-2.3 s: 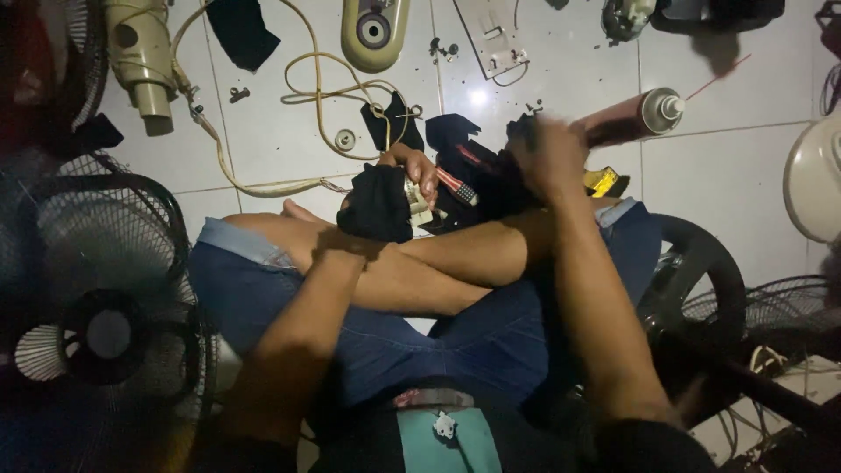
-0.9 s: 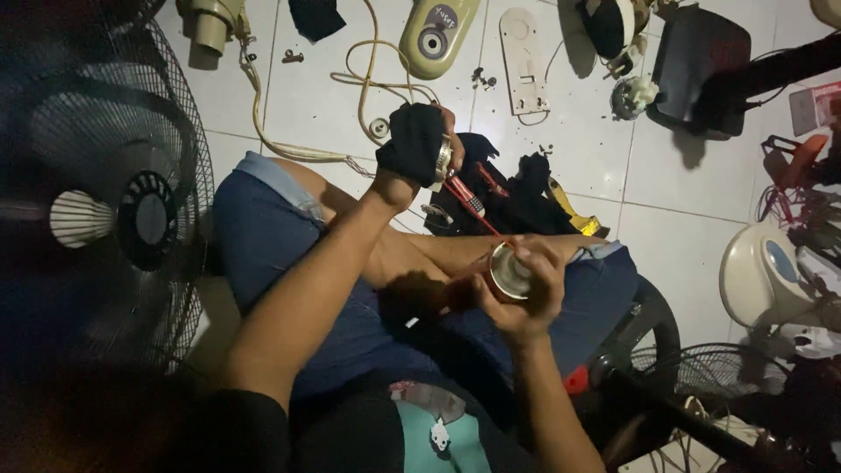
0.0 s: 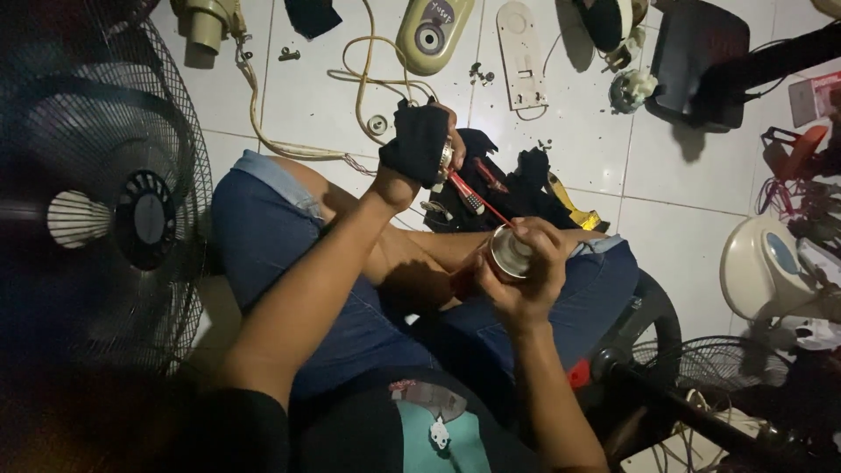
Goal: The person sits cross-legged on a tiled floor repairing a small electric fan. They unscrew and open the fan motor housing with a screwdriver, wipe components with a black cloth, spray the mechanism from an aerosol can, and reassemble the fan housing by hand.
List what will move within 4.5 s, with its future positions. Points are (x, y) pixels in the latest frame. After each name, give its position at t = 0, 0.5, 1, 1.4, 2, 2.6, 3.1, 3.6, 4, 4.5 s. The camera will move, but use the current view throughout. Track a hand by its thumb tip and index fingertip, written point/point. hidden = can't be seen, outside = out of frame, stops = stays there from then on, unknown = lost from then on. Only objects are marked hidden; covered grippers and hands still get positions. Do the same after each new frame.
red aerosol can with straw: (497, 263) (502, 260) (504, 258) (504, 257) (502, 262) (550, 250) (668, 177) (642, 199) (639, 199) (661, 194)
black wiping cloth: (415, 142) (420, 143) (421, 143) (419, 145) (416, 145) (414, 143) (415, 152) (413, 181) (406, 164) (416, 158)
cream fan timer mechanism: (445, 158) (449, 159) (449, 161) (449, 162) (446, 164) (444, 163) (445, 166) (442, 176) (437, 174) (454, 179)
left hand: (452, 174)/(451, 128) (437, 137)/(454, 129) (436, 134)/(454, 126) (435, 135)/(453, 126) (432, 133)/(451, 124) (431, 138)/(451, 130) (434, 139)/(449, 129) (429, 150)/(445, 137) (428, 153)/(436, 144) (433, 145)/(461, 157)
right hand: (475, 253)/(519, 229) (479, 251)/(525, 231) (480, 249)/(527, 227) (480, 249)/(527, 227) (477, 254)/(520, 233) (550, 240)/(625, 219) (672, 162)/(740, 161) (664, 181)/(713, 190) (649, 186)/(702, 199) (584, 202)/(610, 191)

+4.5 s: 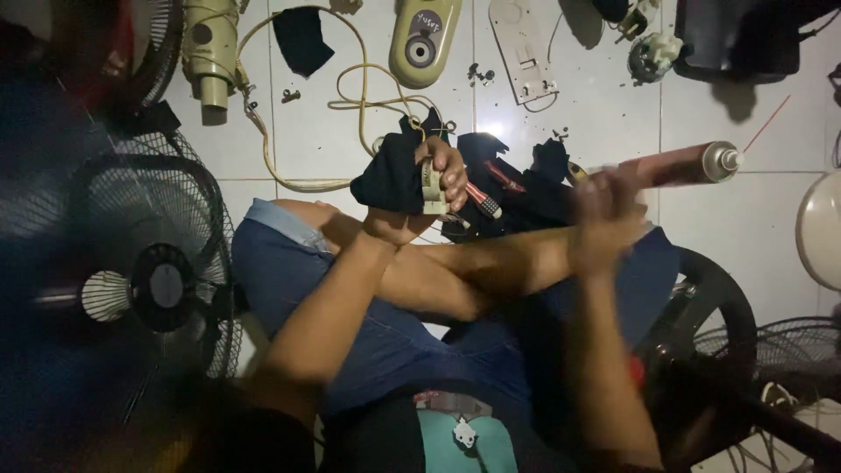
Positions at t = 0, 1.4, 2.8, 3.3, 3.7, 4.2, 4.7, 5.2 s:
black wiping cloth: (390, 175) (456, 202) (429, 175) (447, 206) (457, 223) (464, 225) (471, 233) (443, 219)
cream fan timer mechanism: (432, 188) (499, 201) (508, 200) (502, 202) (508, 212) (508, 217) (511, 220) (511, 226)
left hand: (403, 159)/(438, 164) (479, 212)/(474, 190) (422, 158)/(454, 153) (478, 199)/(479, 182) (465, 216)/(493, 208) (475, 210)/(496, 204) (471, 232)/(506, 217) (468, 215)/(473, 204)
right hand: (589, 185)/(616, 169) (498, 213)/(516, 190) (491, 218)/(520, 190) (481, 220)/(514, 191) (491, 221)/(501, 200) (497, 220)/(505, 198) (509, 223)/(509, 203) (516, 233)/(518, 211)

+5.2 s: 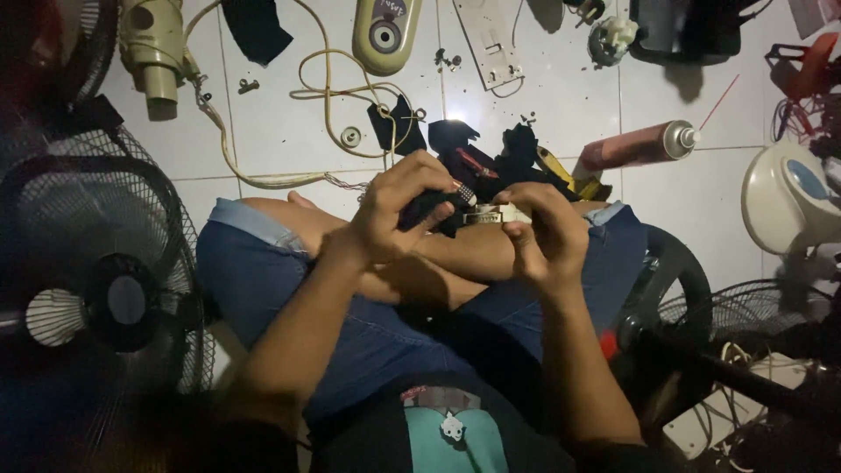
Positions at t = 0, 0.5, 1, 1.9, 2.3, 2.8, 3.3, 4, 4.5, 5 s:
black wiping cloth: (427, 210) (436, 228) (450, 235) (459, 240) (451, 257) (459, 253) (452, 260) (454, 269) (440, 270) (436, 266)
cream fan timer mechanism: (497, 214) (494, 215) (491, 212) (490, 217) (495, 233) (496, 231) (503, 238) (508, 238) (497, 246) (499, 246)
left hand: (453, 205)/(457, 193) (470, 226)/(474, 210) (454, 230)/(490, 206) (469, 237)/(493, 212) (480, 272)/(475, 244) (489, 277)/(491, 226) (481, 276)/(482, 237) (487, 272)/(479, 246) (452, 268)/(460, 253) (447, 262)/(457, 244)
right hand: (503, 221)/(503, 198) (492, 224)/(496, 198) (486, 213)/(490, 192) (491, 215)/(492, 194) (500, 240)/(497, 216) (490, 234)/(497, 210) (509, 244)/(501, 219) (527, 242)/(508, 218) (514, 258)/(508, 231) (503, 255)/(509, 229)

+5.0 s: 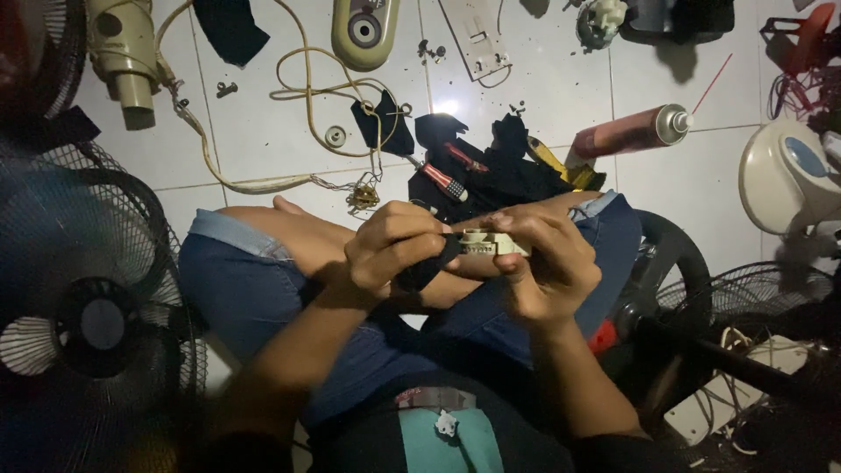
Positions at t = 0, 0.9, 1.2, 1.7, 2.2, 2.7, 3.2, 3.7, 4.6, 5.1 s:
black wiping cloth: (427, 267) (329, 145) (350, 164) (375, 197) (382, 201) (387, 216) (387, 217) (387, 216) (386, 214) (397, 208)
cream fan timer mechanism: (491, 243) (365, 141) (392, 168) (426, 192) (427, 192) (437, 188) (435, 188) (434, 201) stops
red-handled knife: (465, 158) (465, 158) (469, 138) (571, 167) (567, 206) (574, 222) (574, 201) (573, 158) (577, 178) (553, 150)
left hand: (437, 262)/(448, 243) (333, 132)/(336, 106) (352, 161)/(369, 140) (394, 195)/(396, 172) (412, 202)/(397, 172) (419, 206)/(399, 186) (419, 204)/(398, 185) (420, 210)/(398, 188) (421, 209)/(399, 187) (427, 206)/(413, 180)
right hand: (496, 252)/(501, 224) (476, 174)/(481, 169) (482, 164)/(487, 161) (499, 196)/(536, 177) (484, 191)/(527, 185) (492, 193)/(542, 198) (490, 195)/(508, 188) (487, 186)/(518, 163) (486, 190)/(521, 175) (493, 180)/(513, 157)

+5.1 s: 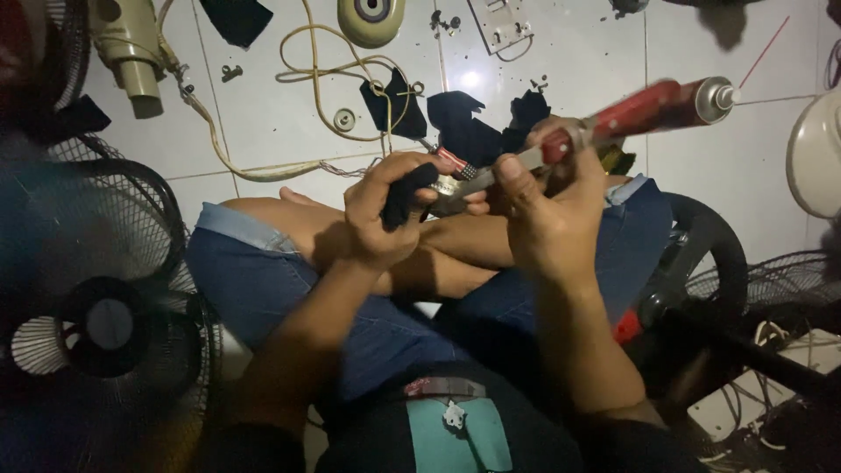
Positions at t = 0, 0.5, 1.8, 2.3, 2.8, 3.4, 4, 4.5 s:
black wiping cloth: (406, 196) (419, 206) (407, 209) (418, 220) (411, 218) (401, 218) (398, 218) (398, 226)
cream fan timer mechanism: (447, 188) (447, 184) (449, 195) (457, 189) (454, 203) (448, 207) stops
red-handled knife: (572, 138) (586, 140) (608, 173) (586, 221) (594, 131) (559, 139) (599, 163) (570, 164)
left hand: (438, 193)/(423, 165) (450, 199)/(438, 181) (436, 199)/(420, 184) (439, 202)/(434, 194) (440, 210)/(434, 198) (432, 208)/(414, 195) (424, 206)/(412, 193) (424, 208)/(409, 201)
right hand: (508, 165)/(532, 139) (503, 156)/(537, 140) (514, 174)/(553, 166) (487, 192)/(527, 184) (490, 183)/(523, 152) (505, 171)/(525, 143) (506, 188)/(539, 167) (509, 183)/(528, 165)

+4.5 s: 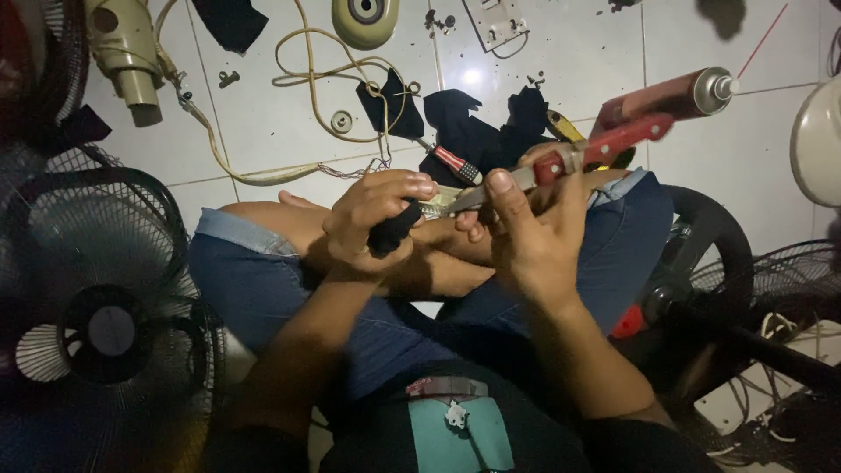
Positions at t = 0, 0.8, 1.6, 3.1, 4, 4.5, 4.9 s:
black wiping cloth: (393, 229) (393, 202) (433, 221) (435, 234) (435, 233) (434, 238) (440, 239)
cream fan timer mechanism: (439, 202) (448, 196) (479, 195) (496, 206) (489, 205) (495, 208) (488, 210)
red-handled knife: (562, 162) (611, 176) (553, 209) (586, 209) (584, 198) (599, 196) (576, 205)
left hand: (419, 210)/(402, 204) (420, 185)/(406, 175) (437, 230)/(456, 199) (459, 233)/(467, 213) (457, 237)/(465, 201) (452, 252)/(460, 216) (464, 256)/(477, 210)
right hand: (501, 182)/(520, 163) (532, 186)/(555, 192) (475, 210)/(521, 214) (478, 215)/(536, 236) (495, 221)/(539, 221) (495, 223)/(550, 232) (486, 221)/(530, 238)

